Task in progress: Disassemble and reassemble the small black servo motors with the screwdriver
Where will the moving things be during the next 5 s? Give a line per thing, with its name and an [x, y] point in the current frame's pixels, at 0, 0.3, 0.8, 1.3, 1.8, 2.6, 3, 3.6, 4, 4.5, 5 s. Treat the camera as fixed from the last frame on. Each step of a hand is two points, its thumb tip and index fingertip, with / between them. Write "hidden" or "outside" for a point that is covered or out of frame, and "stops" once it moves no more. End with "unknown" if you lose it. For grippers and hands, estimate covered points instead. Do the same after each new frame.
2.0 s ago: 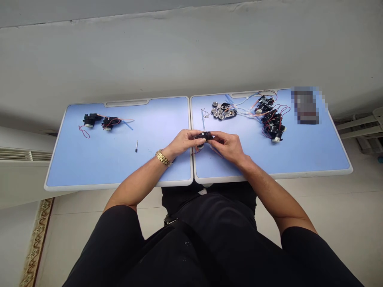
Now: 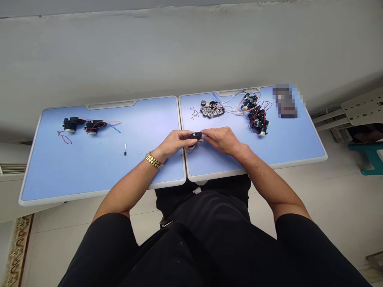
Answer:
black servo motor with wires and tubes: [196, 136] [194, 134] [193, 133] [189, 128] [190, 131] [192, 137] [193, 138] stops
left hand: [198, 142]/[199, 139] [198, 140]/[198, 137] [197, 137]/[197, 134] [195, 132]/[193, 128] [195, 136]/[194, 128] [196, 141]/[199, 133] [196, 141]/[199, 133] [197, 144]/[200, 135] [198, 140]/[200, 136] stops

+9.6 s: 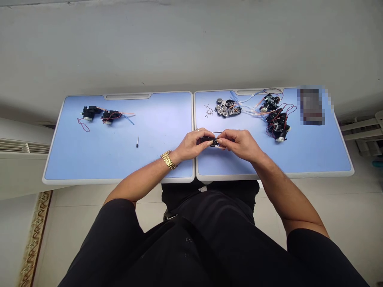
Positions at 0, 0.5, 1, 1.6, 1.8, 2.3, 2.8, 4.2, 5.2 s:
right hand: [217, 141]/[218, 145] [217, 139]/[217, 143] [224, 132]/[221, 133] [217, 143]/[217, 146] [218, 143]/[216, 146] [217, 144]/[218, 147] [217, 143]/[220, 149] [219, 143]/[218, 146] [213, 143]/[215, 148]

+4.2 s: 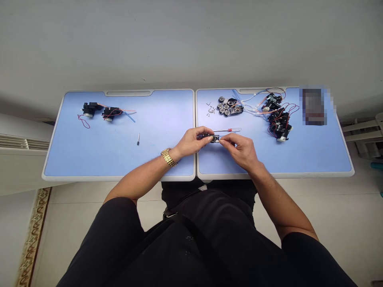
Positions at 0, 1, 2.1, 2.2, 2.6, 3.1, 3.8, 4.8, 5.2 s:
left hand: [213, 139]/[213, 135] [213, 138]/[214, 135] [212, 139]/[213, 136] [213, 139]/[214, 136] [213, 141]/[214, 138] [213, 141]/[214, 139] [217, 141]/[214, 138] [216, 139]/[215, 134] [217, 147]/[218, 135]
right hand: [221, 142]/[220, 145] [215, 142]/[216, 147] [217, 141]/[221, 144] [219, 142]/[219, 144] [219, 144]/[218, 146] [219, 144]/[219, 150] [222, 149]/[214, 147] [217, 138]/[217, 134] [218, 142]/[216, 136]

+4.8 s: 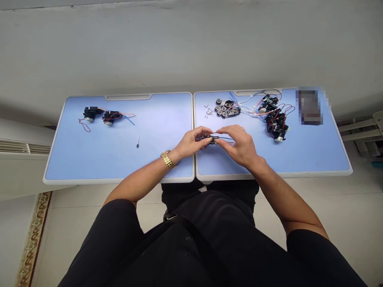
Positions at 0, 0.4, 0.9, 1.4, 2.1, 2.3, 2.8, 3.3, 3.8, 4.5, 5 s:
screwdriver with clear and red handle: [226, 131] [226, 131] [226, 131] [226, 131] [226, 131] [226, 131] [228, 128] [226, 127] [226, 137] [224, 140] hidden
left hand: [214, 140]/[213, 135] [215, 148]/[216, 137] [213, 148]/[219, 138] [213, 149]/[218, 140] [213, 149]/[217, 140] [211, 145]/[215, 136] [211, 142]/[212, 134] [209, 139]/[209, 129] stops
right hand: [215, 140]/[215, 135] [216, 143]/[214, 137] [218, 143]/[216, 144] [216, 146]/[219, 149] [218, 144]/[220, 146] [232, 133]/[228, 133] [232, 130]/[230, 131] [228, 127]/[226, 129] [218, 137]/[217, 140] [218, 140]/[218, 144] [212, 135]/[212, 134]

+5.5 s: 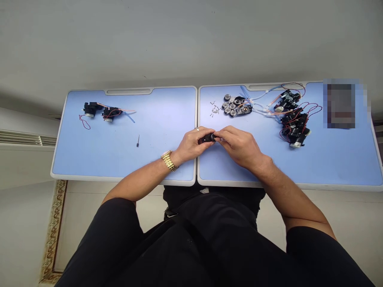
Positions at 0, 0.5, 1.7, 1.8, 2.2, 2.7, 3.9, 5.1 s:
right hand: [218, 138]/[212, 137] [218, 140]/[213, 138] [221, 142]/[221, 132] [220, 142]/[220, 135] [222, 137]/[225, 140] [217, 143]/[216, 132] [216, 140]/[216, 141] [217, 139]/[222, 140]

